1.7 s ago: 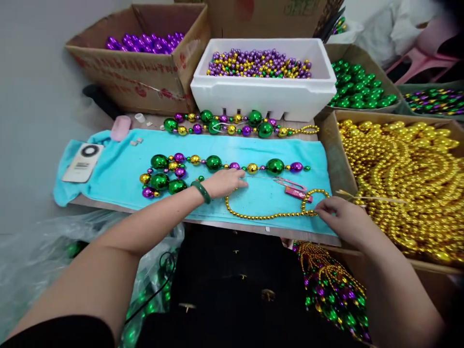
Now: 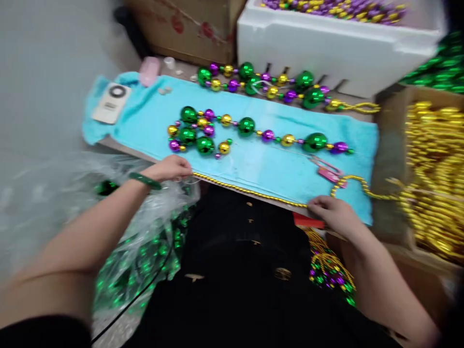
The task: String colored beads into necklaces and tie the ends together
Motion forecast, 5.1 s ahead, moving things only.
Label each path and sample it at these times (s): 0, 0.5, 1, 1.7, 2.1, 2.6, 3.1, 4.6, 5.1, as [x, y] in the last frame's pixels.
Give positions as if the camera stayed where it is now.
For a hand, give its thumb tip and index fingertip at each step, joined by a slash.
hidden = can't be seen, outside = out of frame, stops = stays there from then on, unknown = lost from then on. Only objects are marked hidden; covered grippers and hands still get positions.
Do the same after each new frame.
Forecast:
small gold bead strand: [250, 191] [248, 192] [244, 192] [249, 186] [241, 189] [248, 191] [250, 192] [311, 165] [305, 146]
left hand: [195, 176]/[190, 176] [196, 175]/[191, 175] [197, 175]/[191, 176] [192, 172]/[190, 174] [196, 175]/[190, 175] [191, 174]/[188, 176] [189, 174]/[185, 176] [356, 142]/[342, 153] [341, 128]/[331, 138]
right hand: [310, 207]/[310, 212] [317, 208]/[310, 207] [298, 202]/[291, 202] [298, 201]/[297, 205] [295, 203]/[295, 208] [293, 205]/[298, 213] [291, 204]/[296, 212] outside unknown

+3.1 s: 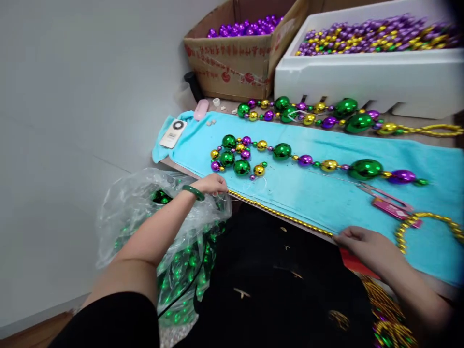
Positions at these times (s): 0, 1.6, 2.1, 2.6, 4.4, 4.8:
small gold bead strand: [281, 215] [353, 194] [345, 174] [400, 192] [355, 197] [324, 177]
left hand: [223, 191]/[220, 193] [412, 174]/[394, 184] [389, 158]/[377, 168] [402, 178]/[387, 186] [391, 192]/[373, 200] [407, 198]/[385, 205]

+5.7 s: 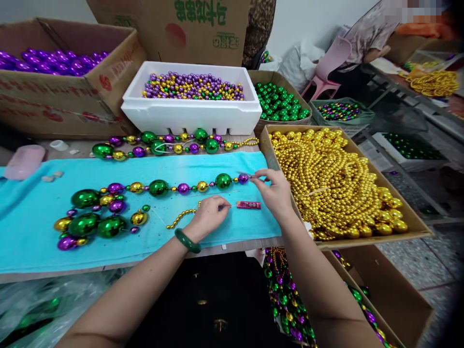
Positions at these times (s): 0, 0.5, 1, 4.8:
small gold bead strand: [182, 215] [183, 214] [184, 214] [169, 222]
large green, purple and gold bead necklace: [135, 196] [135, 196] [135, 196] [156, 181]
pink thread snips: [252, 176] [249, 217] [239, 222] [244, 216]
left hand: [228, 207]/[233, 209] [232, 203]/[229, 208] [233, 205]/[232, 210] [164, 173]/[170, 176]
right hand: [255, 177]/[255, 177] [248, 215]/[241, 221] [238, 211]/[232, 220] unknown

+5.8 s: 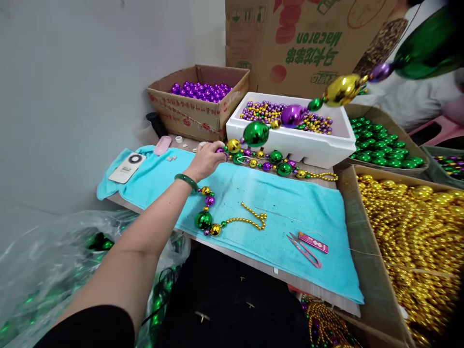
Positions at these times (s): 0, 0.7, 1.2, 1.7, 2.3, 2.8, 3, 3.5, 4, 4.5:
small gold bead strand: [254, 223] [254, 223] [246, 209] [271, 208] [279, 211] [268, 209] [266, 208] [264, 209] [268, 213] [272, 217]
large green, purple and gold bead necklace: [233, 150] [215, 174] [208, 184] [216, 182] [224, 183] [220, 183] stops
pink thread snips: [305, 250] [305, 250] [305, 250] [305, 250] [305, 250] [305, 250] [303, 249] [309, 243] [295, 215] [297, 219]
left hand: [224, 162]/[224, 163] [208, 179]/[209, 182] [253, 141]/[250, 147] [312, 162]/[310, 165] [318, 184]/[313, 187] [293, 190]/[287, 191] [287, 190]/[282, 191] [281, 186]/[278, 188] [289, 195]/[286, 197] [290, 203]/[290, 207]

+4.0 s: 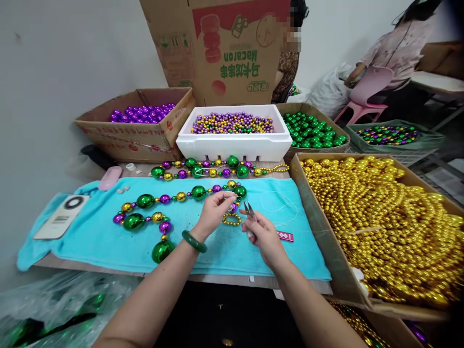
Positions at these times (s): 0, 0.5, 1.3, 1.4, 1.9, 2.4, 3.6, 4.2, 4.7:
small gold bead strand: [231, 220] [237, 222] [237, 222] [238, 222] [237, 223] [233, 225] [203, 228] [201, 231] [207, 224]
large green, purple and gold bead necklace: [164, 205] [164, 206] [162, 205] [162, 205] [163, 205] [161, 205] [139, 212] [133, 215] [138, 214]
pink thread snips: [250, 216] [251, 220] [252, 221] [252, 221] [252, 221] [260, 234] [246, 247] stops
left hand: [237, 198]/[237, 201] [242, 206]/[244, 210] [243, 205]/[244, 209] [243, 205]/[244, 209] [246, 207]/[244, 211] [237, 198]/[235, 202] [203, 160]/[204, 163] [199, 158]/[199, 161] [209, 187]/[213, 188]
right hand: [246, 217]/[240, 213] [247, 209]/[242, 214] [249, 211]/[243, 216] [248, 212]/[243, 217] [248, 212]/[244, 217] [258, 230]/[258, 225] [207, 189]/[207, 191] [197, 191]/[200, 195] [205, 183]/[209, 185]

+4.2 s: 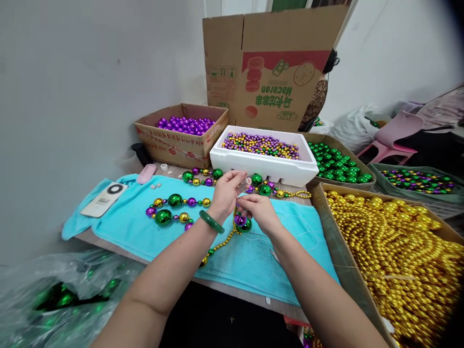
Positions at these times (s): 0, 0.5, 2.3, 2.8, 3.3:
small gold bead strand: [229, 238] [232, 234] hidden [191, 215] [200, 226]
large green, purple and gold bead necklace: [183, 210] [184, 210] hidden [258, 206] [229, 200]
left hand: [246, 173]/[245, 175] [246, 199]/[249, 200] unknown
right hand: [237, 201]/[237, 204] [246, 195]/[246, 197] unknown

